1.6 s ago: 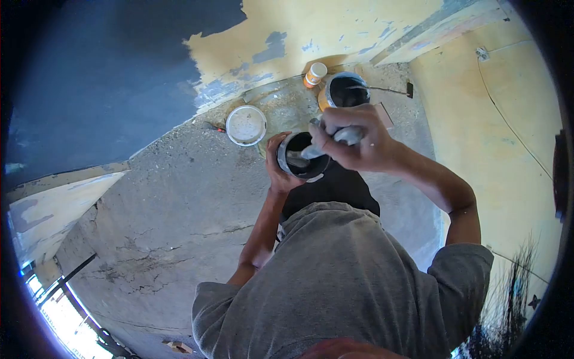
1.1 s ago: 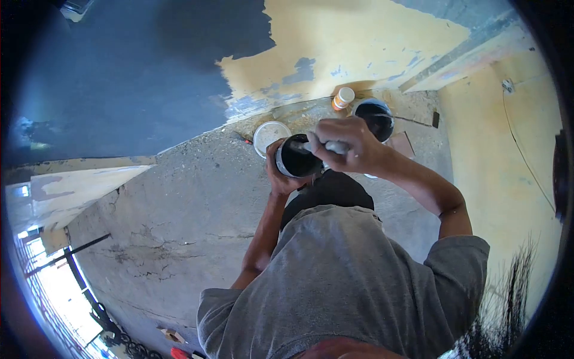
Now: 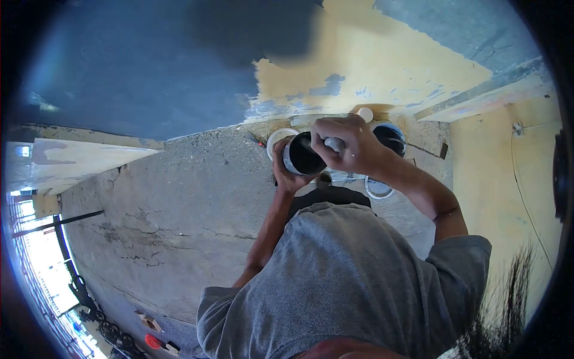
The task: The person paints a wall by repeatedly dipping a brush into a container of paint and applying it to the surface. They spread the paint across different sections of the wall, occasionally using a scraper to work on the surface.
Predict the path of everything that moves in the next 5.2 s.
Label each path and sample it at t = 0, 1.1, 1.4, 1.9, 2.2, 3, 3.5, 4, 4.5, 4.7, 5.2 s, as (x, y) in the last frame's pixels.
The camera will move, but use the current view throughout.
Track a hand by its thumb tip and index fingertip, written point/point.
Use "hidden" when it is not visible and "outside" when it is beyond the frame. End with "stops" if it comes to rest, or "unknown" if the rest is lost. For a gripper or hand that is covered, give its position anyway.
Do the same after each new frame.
small gray paint can: (303, 154) (249, 134) (243, 133) (247, 150) (254, 172) (269, 174) (270, 184) (261, 170) (264, 166) (265, 164) (269, 155)
paint-stained flat paintbrush: (325, 144) (297, 132) (303, 121) (199, 173) (222, 181) (231, 183) (219, 184) (217, 168) (237, 155) (242, 159) (261, 149)
left hand: (323, 169)/(290, 139) (263, 148)/(237, 121) (257, 148)/(229, 120) (260, 166)/(234, 133) (266, 183)/(236, 147) (279, 187)/(255, 150) (274, 192)/(263, 157) (269, 187)/(255, 148) (270, 177)/(256, 143) (272, 177)/(257, 141) (281, 169)/(257, 140)
right hand: (313, 139)/(322, 138) (375, 118)/(378, 123) (389, 111)/(385, 122) (211, 174)/(224, 177) (220, 169)/(236, 180) (231, 185)/(249, 204) (226, 201)/(228, 186) (219, 186)/(231, 169) (237, 182)/(243, 166) (246, 169)/(257, 164) (249, 137)/(269, 143)

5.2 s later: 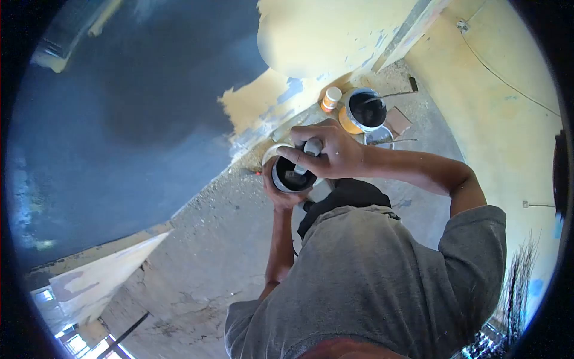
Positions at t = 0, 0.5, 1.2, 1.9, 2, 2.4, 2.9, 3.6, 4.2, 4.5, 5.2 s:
small gray paint can: (293, 171) (302, 156) (278, 158) (258, 170) (254, 172) (256, 170) (251, 163) (236, 155) (257, 170) (262, 165) (245, 194)
paint-stained flat paintbrush: (303, 163) (335, 141) (315, 148) (291, 170) (290, 170) (299, 166) (311, 168) (320, 105) (324, 100) (329, 94) (297, 99)
left hand: (309, 178)/(275, 164) (318, 167)/(286, 146) (289, 165)/(251, 152) (274, 177)/(239, 168) (271, 177)/(237, 169) (271, 176)/(238, 167) (269, 170)/(236, 164) (257, 162)/(225, 157) (283, 168)/(253, 170) (290, 162)/(259, 166) (273, 188)/(236, 194)
right hand: (285, 159)/(307, 154) (334, 113)/(346, 125) (348, 150)/(347, 131) (333, 175)/(343, 161) (333, 175)/(345, 158) (340, 173)/(355, 159) (359, 165)/(369, 159) (359, 126)/(361, 118) (355, 110)/(355, 107) (360, 102)/(360, 100) (339, 109)/(345, 110)

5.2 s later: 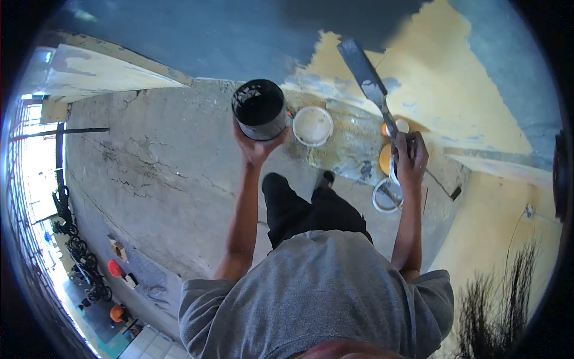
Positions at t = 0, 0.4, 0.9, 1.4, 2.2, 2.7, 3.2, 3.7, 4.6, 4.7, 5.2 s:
small gray paint can: (260, 109) (218, 95) (210, 98) (215, 87) (217, 81) (202, 82) (205, 90) (207, 94) (289, 116) (295, 116) (258, 90)
paint-stained flat paintbrush: (376, 92) (276, 78) (237, 102) (250, 113) (252, 95) (275, 112) (218, 90) (249, 122) (389, 175) (399, 169) (401, 63)
left hand: (285, 129)/(255, 103) (233, 113)/(203, 93) (221, 114)/(199, 90) (225, 105)/(205, 81) (225, 101)/(210, 75) (211, 100)/(195, 78) (213, 112)/(203, 87) (216, 114)/(202, 89) (295, 142)/(284, 104) (300, 143)/(289, 107) (275, 115)/(257, 85)
right hand: (396, 136)/(399, 142) (312, 118)/(322, 113) (261, 139)/(271, 139) (274, 154)/(284, 156) (271, 136)/(285, 130) (292, 156)/(306, 169) (249, 140)/(251, 126) (281, 171)/(280, 160) (378, 192)/(382, 185) (388, 183)/(392, 184) (443, 128)/(427, 101)

